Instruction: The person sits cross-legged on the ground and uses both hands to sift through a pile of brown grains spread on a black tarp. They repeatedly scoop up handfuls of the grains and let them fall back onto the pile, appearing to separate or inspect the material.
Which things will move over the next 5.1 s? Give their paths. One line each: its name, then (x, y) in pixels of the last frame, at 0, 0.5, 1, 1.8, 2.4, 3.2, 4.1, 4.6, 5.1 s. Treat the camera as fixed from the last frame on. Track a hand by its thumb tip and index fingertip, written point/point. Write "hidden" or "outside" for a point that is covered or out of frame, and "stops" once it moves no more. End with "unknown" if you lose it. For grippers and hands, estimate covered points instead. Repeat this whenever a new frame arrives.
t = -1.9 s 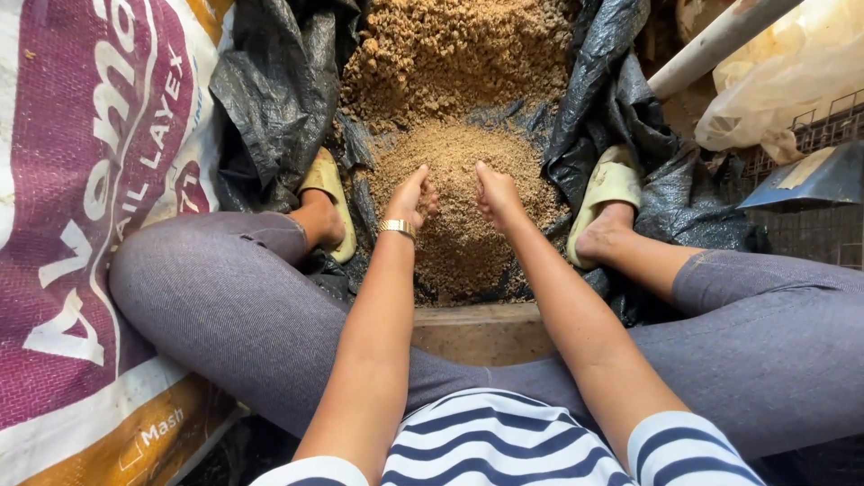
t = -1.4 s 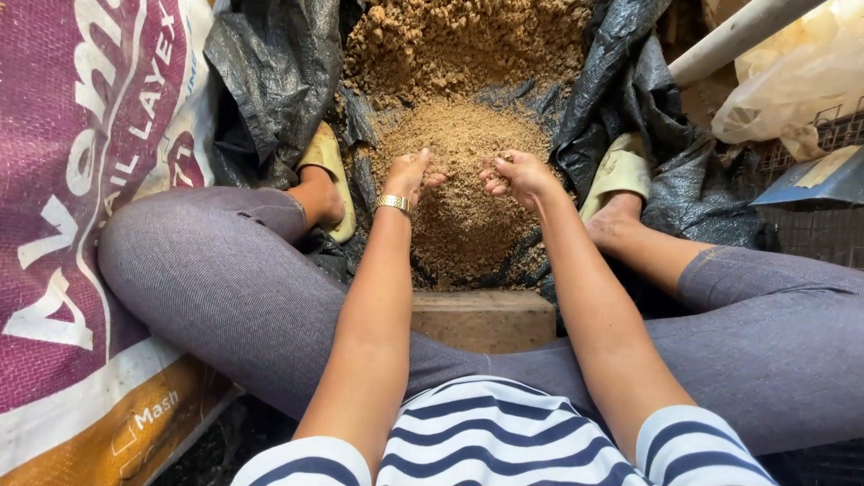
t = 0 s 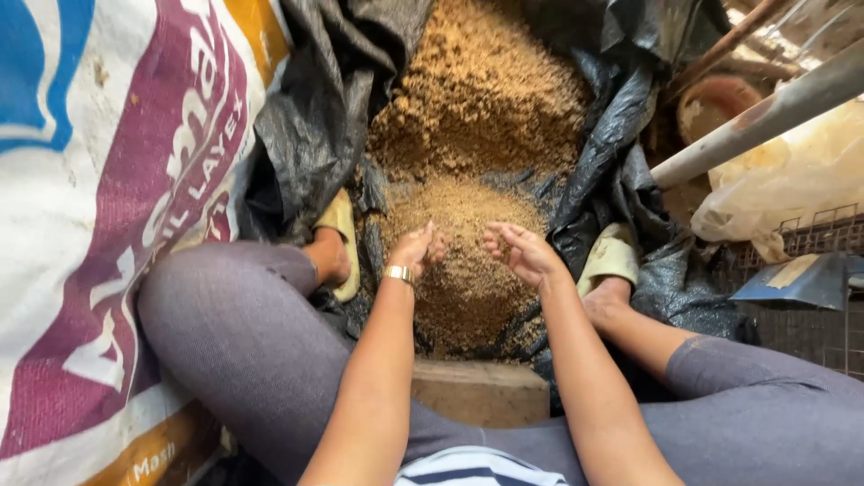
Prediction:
brown feed grains: (462, 254) (459, 252) (462, 250) (467, 252) (469, 248) (463, 252) (459, 201) (469, 222) (472, 241)
left hand: (431, 219)/(436, 228) (430, 231)/(426, 225) (426, 222)/(429, 224) (425, 227)/(424, 225) (422, 231)/(425, 233) (409, 201)/(409, 198) (443, 159)/(445, 163) (463, 180)/(465, 185) (473, 210)/(473, 211)
right hand: (501, 228)/(488, 223) (500, 222)/(493, 212) (503, 220)/(494, 223) (517, 222)/(515, 213) (527, 211)/(519, 210) (505, 192)/(512, 186) (446, 150)/(451, 170) (464, 176)/(471, 195) (477, 222)/(473, 219)

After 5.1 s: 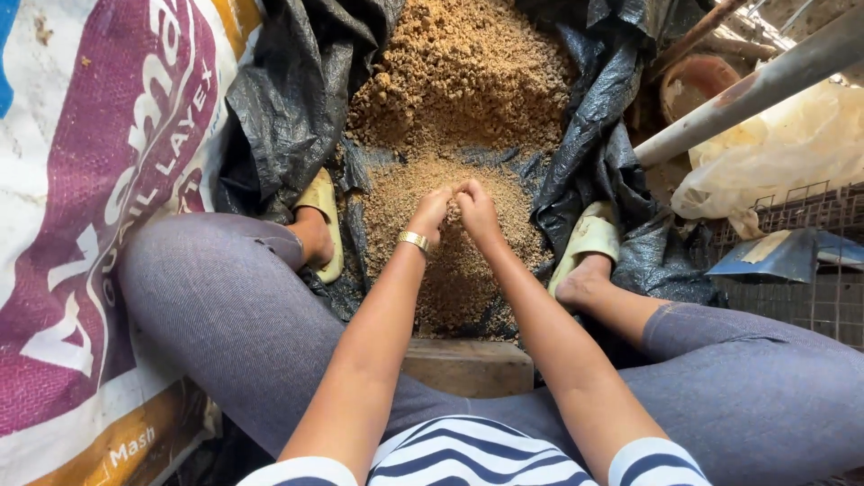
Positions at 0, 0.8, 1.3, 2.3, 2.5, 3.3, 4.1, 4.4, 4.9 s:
left hand: (453, 186)/(454, 187) (444, 188)/(442, 200) (435, 184)/(449, 195) (441, 186)/(449, 205) (443, 187)/(451, 201) (431, 187)/(443, 200) (446, 198)/(447, 200) (446, 196)/(444, 190) (438, 208)/(443, 189)
right hand: (456, 197)/(453, 194) (463, 190)/(458, 203) (460, 196)/(454, 201) (472, 193)/(474, 214) (460, 213)/(466, 210) (456, 240)/(462, 238) (473, 197)/(477, 217) (483, 220)/(480, 200) (482, 196)/(486, 189)

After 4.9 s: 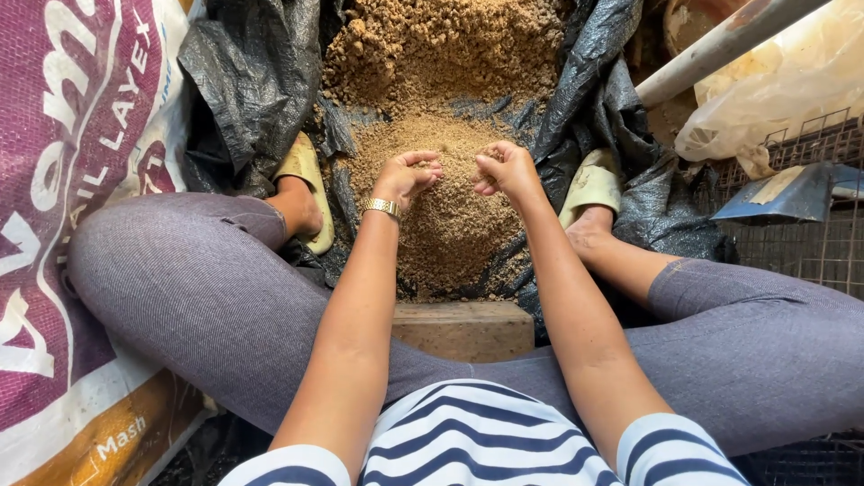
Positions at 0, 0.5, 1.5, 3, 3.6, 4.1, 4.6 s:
brown feed grains: (454, 186) (452, 189) (454, 191) (454, 190) (442, 193) (437, 197) (445, 190)
left hand: (431, 173)/(434, 153) (429, 157)/(435, 166) (447, 170)/(432, 164) (434, 185)/(428, 178) (424, 181)/(424, 177) (405, 183)/(390, 194) (442, 168)/(420, 170)
right hand: (477, 158)/(481, 149) (484, 152)/(479, 165) (485, 187)/(506, 203) (497, 168)/(500, 155) (463, 204)/(461, 172) (421, 213)/(440, 182) (443, 190)/(469, 165)

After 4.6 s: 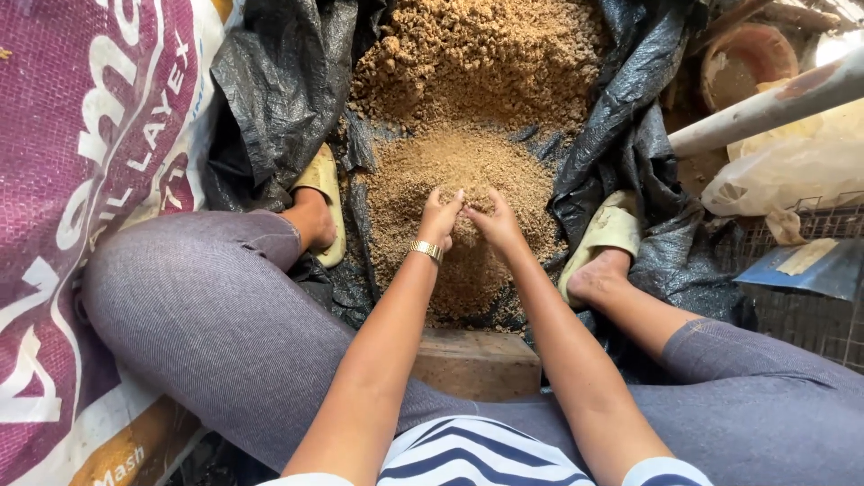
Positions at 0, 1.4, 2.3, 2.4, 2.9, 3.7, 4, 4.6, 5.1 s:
brown feed grains: (462, 211) (468, 204) (462, 207) (463, 205) (468, 204) (464, 213) (465, 220) (470, 221) (477, 232)
left hand: (462, 191)/(439, 188) (463, 190)/(458, 199) (447, 199)/(446, 209) (443, 190)/(447, 205) (437, 195)/(444, 190) (422, 290)/(416, 298) (447, 325)/(438, 329) (482, 314)/(479, 306) (481, 227)/(479, 222)
right hand: (460, 212)/(489, 188) (498, 195)/(502, 174) (479, 189)/(489, 193) (490, 179)/(491, 180) (501, 175)/(506, 182) (495, 319)/(503, 320) (485, 316)/(488, 331) (471, 307)/(476, 301) (495, 239)/(490, 224)

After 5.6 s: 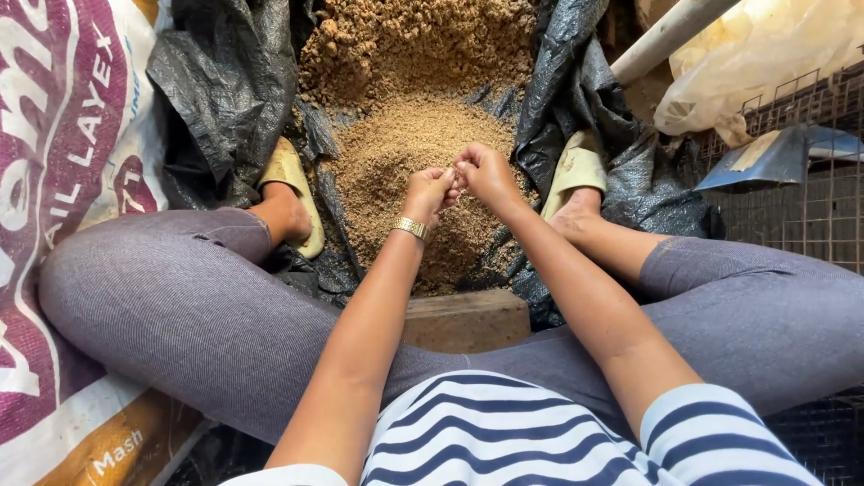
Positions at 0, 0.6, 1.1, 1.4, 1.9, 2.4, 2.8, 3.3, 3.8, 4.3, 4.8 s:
left hand: (454, 168)/(456, 175) (444, 176)/(451, 178) (450, 161)/(456, 192) (458, 222)/(455, 224) (476, 246)/(460, 246) (477, 214)/(466, 216) (459, 181)/(459, 189) (445, 185)/(442, 163) (433, 167)/(433, 180) (428, 185)/(431, 171) (426, 188)/(434, 170)
right hand: (457, 163)/(454, 163) (465, 152)/(457, 153) (454, 148)/(464, 167) (490, 221)/(497, 208) (475, 234)/(490, 217) (472, 206)/(471, 189) (467, 172)/(464, 167) (459, 180)/(455, 159) (454, 165)/(456, 175) (467, 176)/(462, 167) (476, 172)/(466, 163)

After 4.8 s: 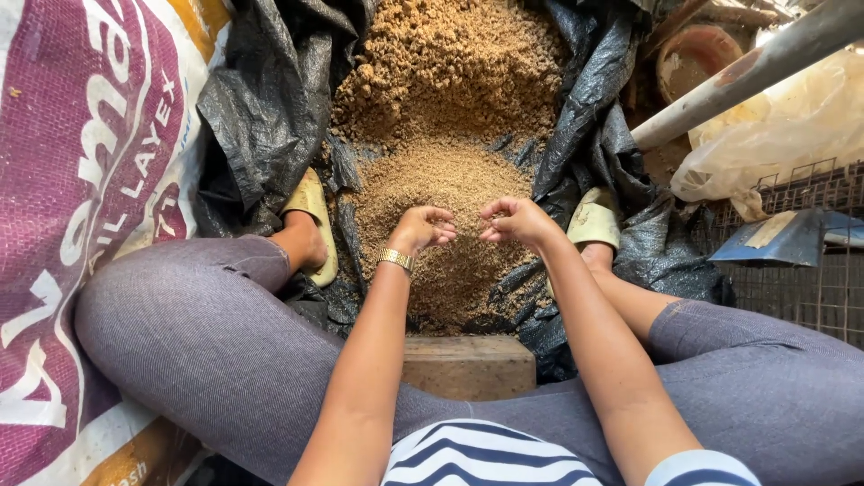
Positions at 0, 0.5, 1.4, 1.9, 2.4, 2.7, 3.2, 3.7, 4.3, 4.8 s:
brown feed grains: (454, 227) (450, 225) (452, 237) (452, 237) (437, 182) (450, 179) (454, 203) (456, 215) (455, 221) (460, 225)
left hand: (442, 233)/(450, 216) (450, 213)/(453, 218) (424, 189)/(426, 184) (384, 132)/(382, 142) (420, 118)/(422, 133) (445, 116)/(447, 141) (452, 179)/(452, 177) (459, 194)/(457, 196) (463, 201)/(470, 202) (456, 204)/(452, 209)
right hand: (493, 223)/(484, 214) (454, 198)/(463, 208) (462, 194)/(461, 171) (471, 105)/(493, 118) (433, 105)/(435, 116) (457, 120)/(456, 129) (475, 168)/(467, 167) (468, 193)/(464, 188) (471, 211)/(471, 193) (478, 202)/(487, 198)

